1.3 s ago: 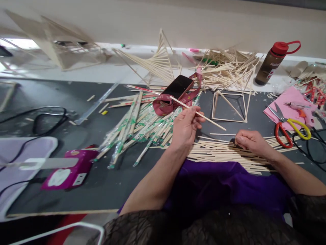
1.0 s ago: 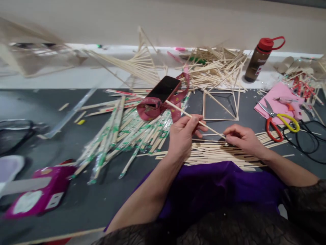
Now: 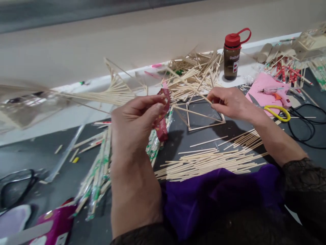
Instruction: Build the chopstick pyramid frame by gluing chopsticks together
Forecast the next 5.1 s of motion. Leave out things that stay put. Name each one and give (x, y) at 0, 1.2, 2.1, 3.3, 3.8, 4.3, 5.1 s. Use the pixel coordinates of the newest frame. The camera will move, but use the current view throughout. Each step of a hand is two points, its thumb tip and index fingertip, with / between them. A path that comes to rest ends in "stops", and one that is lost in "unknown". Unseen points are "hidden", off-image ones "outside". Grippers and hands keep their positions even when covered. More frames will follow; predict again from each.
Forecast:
wooden chopstick: (190, 102) (193, 111) (193, 112) (192, 112) (192, 112) (190, 111) (189, 111)
left hand: (165, 106)/(162, 99) (176, 111)/(167, 99) (173, 113)/(169, 104) (174, 113)/(170, 104) (174, 113)/(170, 105) (177, 110)/(171, 102) (175, 112)/(171, 102)
right hand: (214, 105)/(209, 105) (215, 115)/(213, 118) (215, 115)/(212, 119) (214, 115)/(212, 119) (214, 115)/(211, 119) stops

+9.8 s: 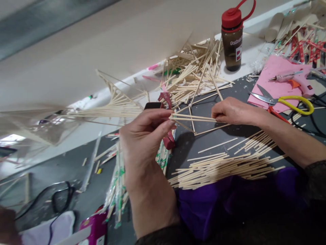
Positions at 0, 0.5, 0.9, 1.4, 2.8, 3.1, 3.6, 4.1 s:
wooden chopstick: (194, 116) (194, 115) (185, 111) (175, 127) (215, 136) (215, 136) (216, 135) (217, 134)
red and yellow handled scissors: (281, 104) (281, 104) (281, 104) (281, 104) (281, 104) (281, 104) (279, 107) (280, 112)
left hand: (176, 121)/(171, 112) (176, 120)/(171, 111) (153, 119)/(146, 111) (201, 137)/(195, 132) (222, 136)/(217, 138) (223, 135)/(218, 137) (223, 135)/(218, 138) (225, 134)/(221, 136)
right hand: (219, 117)/(215, 122) (220, 116)/(217, 121) (220, 116)/(219, 119) (219, 141)/(218, 146) (304, 85)/(301, 88) (307, 83)/(305, 84) (284, 103)/(278, 100) (299, 93)/(303, 87)

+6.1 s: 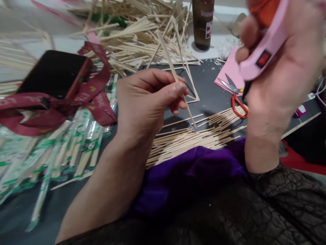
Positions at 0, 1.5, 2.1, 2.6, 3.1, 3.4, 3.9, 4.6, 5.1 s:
wooden chopstick: (176, 80) (216, 112) (221, 121) (222, 122) (211, 117) (212, 115) (203, 112) (168, 94) (171, 97)
pink hot glue gun: (267, 34) (194, 51) (183, 74) (183, 74) (183, 74) (183, 74) (172, 65) (239, 40) (231, 45)
purple cloth: (194, 174) (194, 174) (198, 166) (203, 165) (197, 167) stops
left hand: (195, 82)/(181, 85) (225, 121)/(223, 117) (222, 126)/(221, 124) (222, 127)/(222, 126) (213, 122)/(211, 122) (212, 121)/(209, 126) (208, 115)/(206, 122) (172, 83)/(174, 89) (174, 84)/(177, 88)
right hand: outside (202, 51)/(192, 64) (263, 144)/(264, 144) (267, 127)/(267, 124) outside (230, 65)/(234, 72) (196, 97)/(191, 98) (230, 75)/(216, 66) (220, 79)/(214, 78)

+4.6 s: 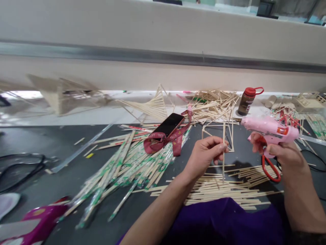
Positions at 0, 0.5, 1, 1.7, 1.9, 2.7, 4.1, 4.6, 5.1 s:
wooden chopstick: (224, 150) (224, 151) (225, 151) (224, 151) (224, 151) (224, 151) (224, 151) (229, 153) (232, 160)
pink hot glue gun: (270, 129) (266, 134) (264, 136) (263, 137) (264, 136) (262, 136) (275, 131) (279, 130) (277, 134)
left hand: (229, 145)/(227, 146) (229, 145)/(228, 145) (228, 146)/(228, 145) (228, 145)/(228, 144) (228, 145)/(228, 144) (227, 145)/(228, 144) (227, 145)/(227, 143) (233, 150)/(231, 145) (237, 154)/(234, 150)
right hand: (264, 148)/(255, 139) (259, 153)/(253, 146) unknown

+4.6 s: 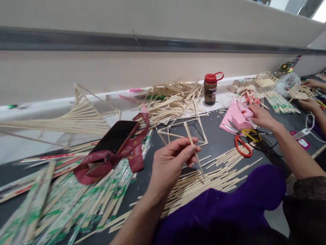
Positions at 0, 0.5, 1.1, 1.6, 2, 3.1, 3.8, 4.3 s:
wooden chopstick: (195, 150) (201, 155) (199, 154) (201, 154) (202, 155) (204, 155) (189, 148) (182, 138)
pink hot glue gun: (245, 112) (245, 116) (245, 116) (248, 119) (251, 108) (250, 119) (242, 122) (242, 122)
left hand: (197, 146)/(196, 141) (204, 148)/(202, 144) (202, 147)/(200, 143) (204, 149)/(202, 144) (205, 148)/(203, 144) (206, 149)/(203, 145) (194, 145)/(193, 143) (189, 147)/(189, 138)
right hand: (247, 118)/(247, 112) (247, 122)/(248, 116) (252, 106)/(251, 105) (249, 124)/(253, 124) (256, 113)/(255, 119) (254, 123)/(257, 126) (188, 149)/(195, 147) (190, 142)/(190, 147)

